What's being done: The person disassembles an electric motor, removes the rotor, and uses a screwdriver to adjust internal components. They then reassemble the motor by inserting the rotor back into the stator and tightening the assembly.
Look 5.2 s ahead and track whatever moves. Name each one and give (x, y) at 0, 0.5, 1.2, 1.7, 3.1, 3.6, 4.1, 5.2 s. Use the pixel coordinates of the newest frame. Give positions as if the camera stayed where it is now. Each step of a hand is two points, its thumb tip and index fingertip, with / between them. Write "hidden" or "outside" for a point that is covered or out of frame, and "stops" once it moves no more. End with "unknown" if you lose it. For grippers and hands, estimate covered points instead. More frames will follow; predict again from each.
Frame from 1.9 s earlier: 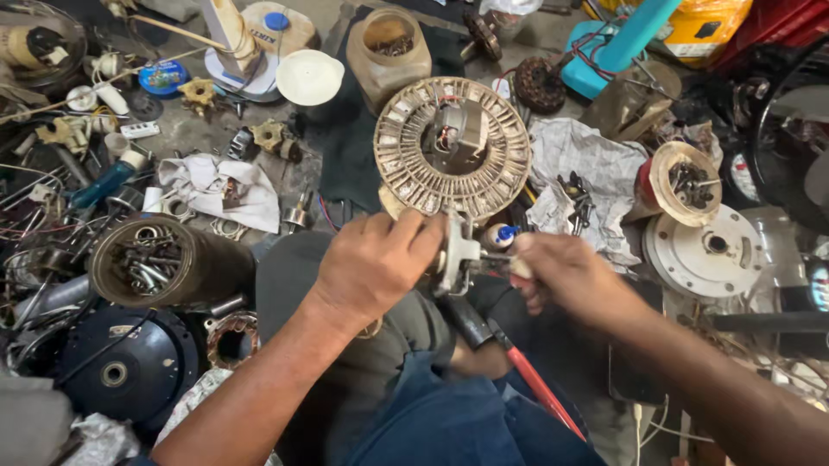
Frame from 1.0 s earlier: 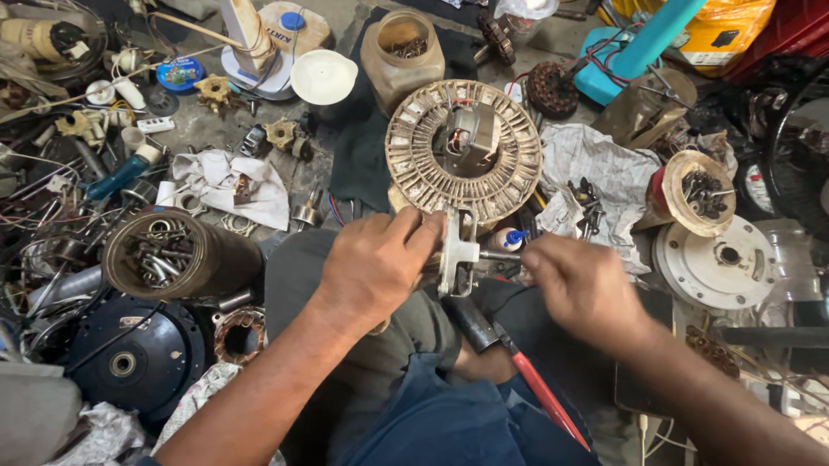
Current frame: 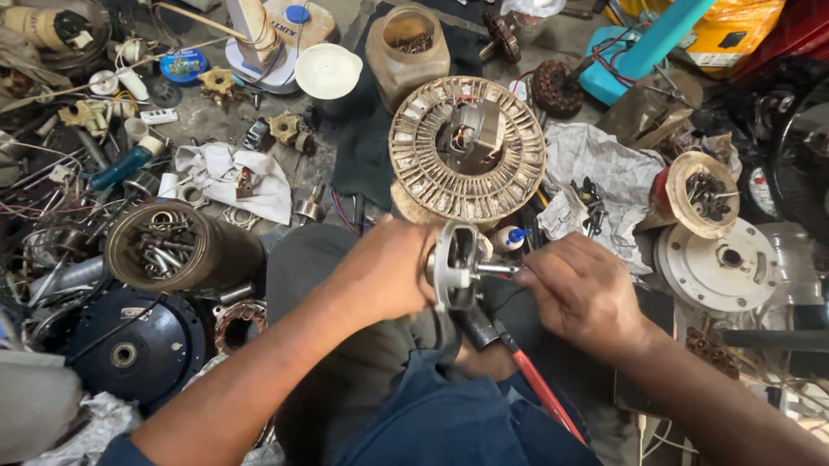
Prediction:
metal rotor with shaft: (433, 265) (443, 259) (433, 250) (435, 255) (442, 247) (428, 245) (438, 250) (429, 237)
grey motor end cover: (455, 268) (465, 262) (455, 251) (457, 260) (467, 245) (453, 247) (462, 249) (456, 239)
small piece of sandpaper: (526, 279) (523, 284) (543, 274) (521, 291) (546, 284) hidden hidden hidden
left hand: (434, 279)/(437, 244) (430, 259)/(444, 226) (424, 239)/(434, 208) (427, 254)/(441, 220) (431, 253)/(447, 207) (424, 265)/(433, 221) (429, 260)/(435, 235) (428, 250)/(436, 221)
right hand: (522, 278)/(530, 269) (518, 258)/(535, 297) (553, 254)/(532, 261) (518, 264)/(538, 289) (524, 242)/(530, 278) (526, 271)/(528, 253) (534, 244)/(536, 248) (535, 228)/(537, 221)

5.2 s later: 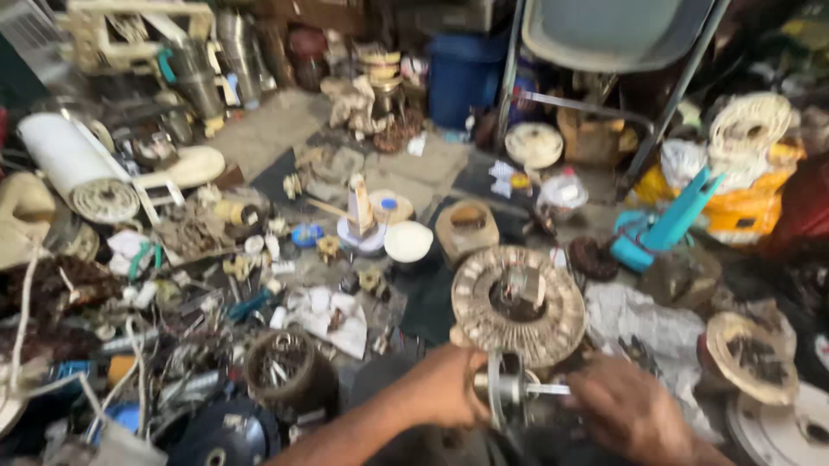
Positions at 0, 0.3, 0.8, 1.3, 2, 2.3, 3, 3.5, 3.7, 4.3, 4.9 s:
metal rotor with shaft: (482, 384) (486, 369) (486, 368) (484, 383) (487, 365) (485, 368) (497, 384) (493, 377) (377, 351) (462, 354) (498, 381)
grey motor end cover: (505, 388) (515, 368) (518, 364) (513, 379) (524, 357) (523, 360) (544, 374) (576, 368) outside (544, 462) outside
left hand: (481, 396)/(488, 370) (481, 355)/(492, 338) (477, 387)/(493, 338) (482, 401)/(487, 369) (482, 351)/(491, 330) (488, 360)/(491, 335) (510, 398)/(504, 366) (497, 396)/(498, 352) (397, 363)/(388, 339) (481, 375)/(474, 351) (519, 407)/(506, 366)
right hand: (568, 380)/(573, 377) (600, 365)/(593, 399) (568, 391)/(575, 393) (558, 374)/(569, 388) (579, 420)/(587, 379) (568, 402)/(567, 383) (519, 433)/(532, 338) (560, 423)/(567, 341) (811, 391)/(768, 351) (555, 434)/outside (538, 448)/(539, 417)

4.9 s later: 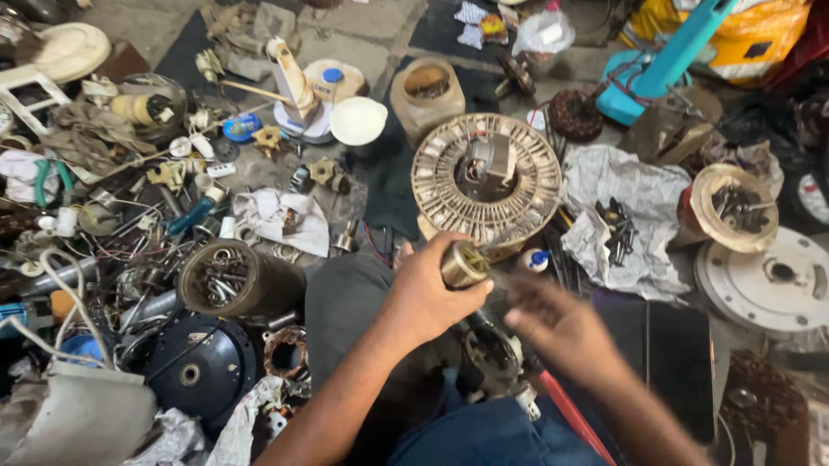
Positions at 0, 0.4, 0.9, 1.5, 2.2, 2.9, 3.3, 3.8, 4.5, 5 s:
metal rotor with shaft: (462, 265) (495, 286) (487, 295) (482, 290) (488, 295) (398, 272) (435, 275) (460, 273) (470, 270) (472, 271)
left hand: (487, 289)/(470, 248) (501, 313)/(501, 262) (476, 309)/(483, 262) (464, 283)/(478, 249) (467, 290)/(483, 262) (413, 284)/(405, 244) (448, 289)/(439, 245) (466, 292)/(458, 246) (474, 289)/(469, 244) (474, 291)/(471, 245)
right hand: (510, 320)/(511, 290) (524, 300)/(523, 278) (522, 312)/(527, 293) (508, 308)/(516, 284) (521, 314)/(526, 304) (572, 277)/(565, 275) (587, 267)/(577, 264) (678, 222)/(681, 217) (679, 213)/(686, 211) (691, 211)/(697, 211)

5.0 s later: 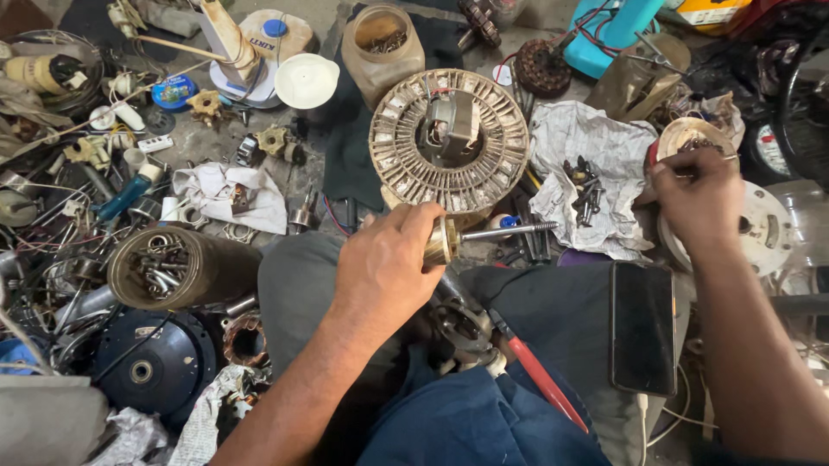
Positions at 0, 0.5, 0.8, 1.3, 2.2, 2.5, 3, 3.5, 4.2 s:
metal rotor with shaft: (439, 241) (451, 244) (461, 247) (454, 245) (387, 298) (415, 308) (423, 289) (435, 273) (468, 264)
grey motor end cover: (460, 329) (460, 329) (460, 329) (460, 329) (471, 284) (482, 260) (481, 252) (517, 248) (502, 256)
left hand: (442, 262)/(436, 213) (453, 270)/(445, 214) (453, 272)/(449, 214) (456, 265)/(454, 218) (405, 322)/(383, 274) (431, 332)/(408, 282) (437, 313)/(416, 261) (441, 313)/(439, 255) (479, 290)/(474, 233)
right hand: (659, 168)/(665, 167) (583, 215)/(575, 211) (589, 226)/(576, 218) (545, 252)/(541, 232) (496, 287)/(490, 275) (502, 269)/(499, 248) (491, 284)/(497, 243) (553, 288)/(530, 202) (528, 292)/(499, 213)

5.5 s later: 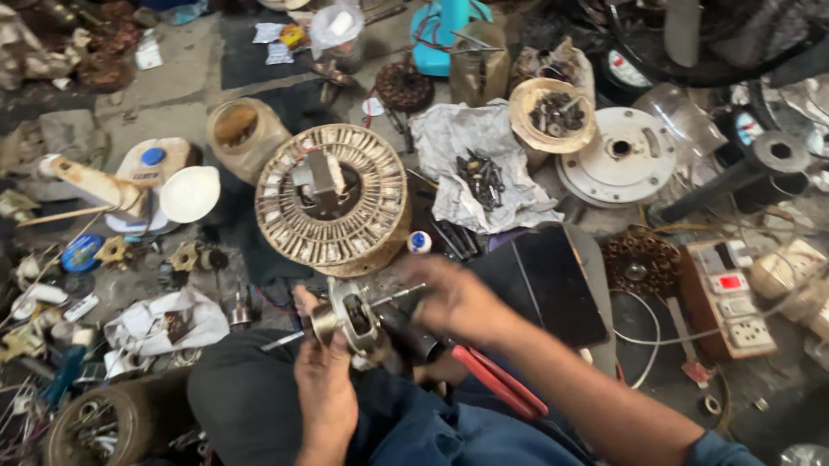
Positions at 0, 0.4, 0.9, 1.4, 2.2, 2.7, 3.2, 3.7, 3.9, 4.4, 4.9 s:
metal rotor with shaft: (326, 322) (326, 290) (318, 282) (316, 278) (315, 275) (314, 279) (301, 264) (338, 220) (347, 216) (344, 224) (349, 211)
grey motor end cover: (355, 317) (356, 282) (345, 275) (343, 272) (342, 268) (338, 260) (332, 242) (369, 216) stops
oil bottle with blue nozzle: (418, 242) (437, 246) (452, 205) (359, 247) (392, 212) (447, 245) (435, 263) stops
left hand: (342, 337)/(342, 321) (345, 307)/(331, 290) (328, 293)/(329, 279) (325, 287)/(325, 270) (321, 286)/(325, 272) (332, 299)/(305, 260) (316, 279)/(293, 250) (324, 246)/(299, 222) (282, 291)/(264, 262) (347, 296)/(354, 246) (330, 313)/(289, 250)
right hand: (421, 318)/(405, 276) (426, 262)/(438, 236) (458, 237)/(450, 175) (410, 248)/(345, 223) (425, 230)/(397, 181) (443, 260)/(456, 233) (392, 259)/(369, 196) (395, 185)/(361, 193) (392, 185)/(361, 192) (393, 196)/(366, 208) (395, 190)/(367, 195)

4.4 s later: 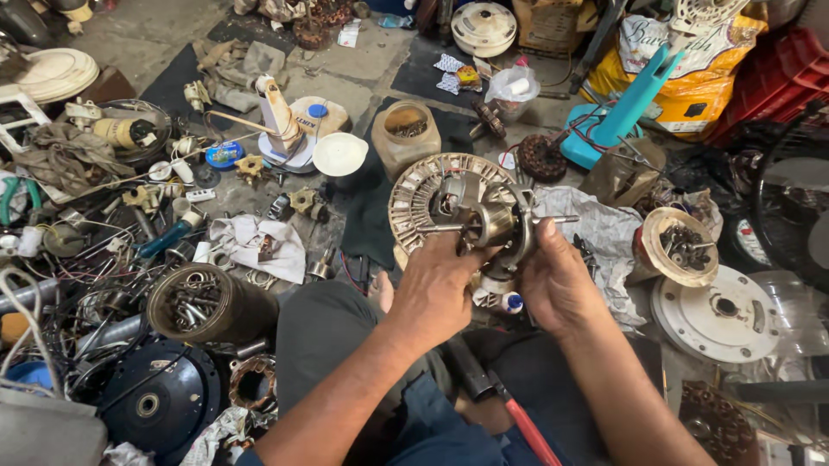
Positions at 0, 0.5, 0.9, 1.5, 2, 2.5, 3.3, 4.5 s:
metal rotor with shaft: (494, 224) (497, 216) (550, 225) (642, 263) (591, 228) (510, 183) (521, 183) (558, 189)
grey motor end cover: (517, 230) (513, 227) (563, 245) (650, 281) (615, 236) (536, 187) (543, 186) (584, 188)
motor stator with copper windings: (460, 195) (460, 195) (460, 195) (469, 193) (462, 167) (464, 170) (476, 170) (476, 169)
left hand: (464, 285)/(498, 247) (451, 291)/(457, 222) (427, 279)/(430, 240) (483, 227)/(446, 158) (483, 194)/(454, 150) (483, 205)/(452, 140) (493, 202)/(440, 137) (502, 204)/(436, 125)
right hand: (551, 222)/(511, 221) (554, 218)/(515, 210) (605, 234)/(566, 219) (707, 290)/(658, 254) (624, 257)/(626, 218) (528, 210)/(561, 160) (541, 207)/(573, 159) (599, 214)/(600, 187)

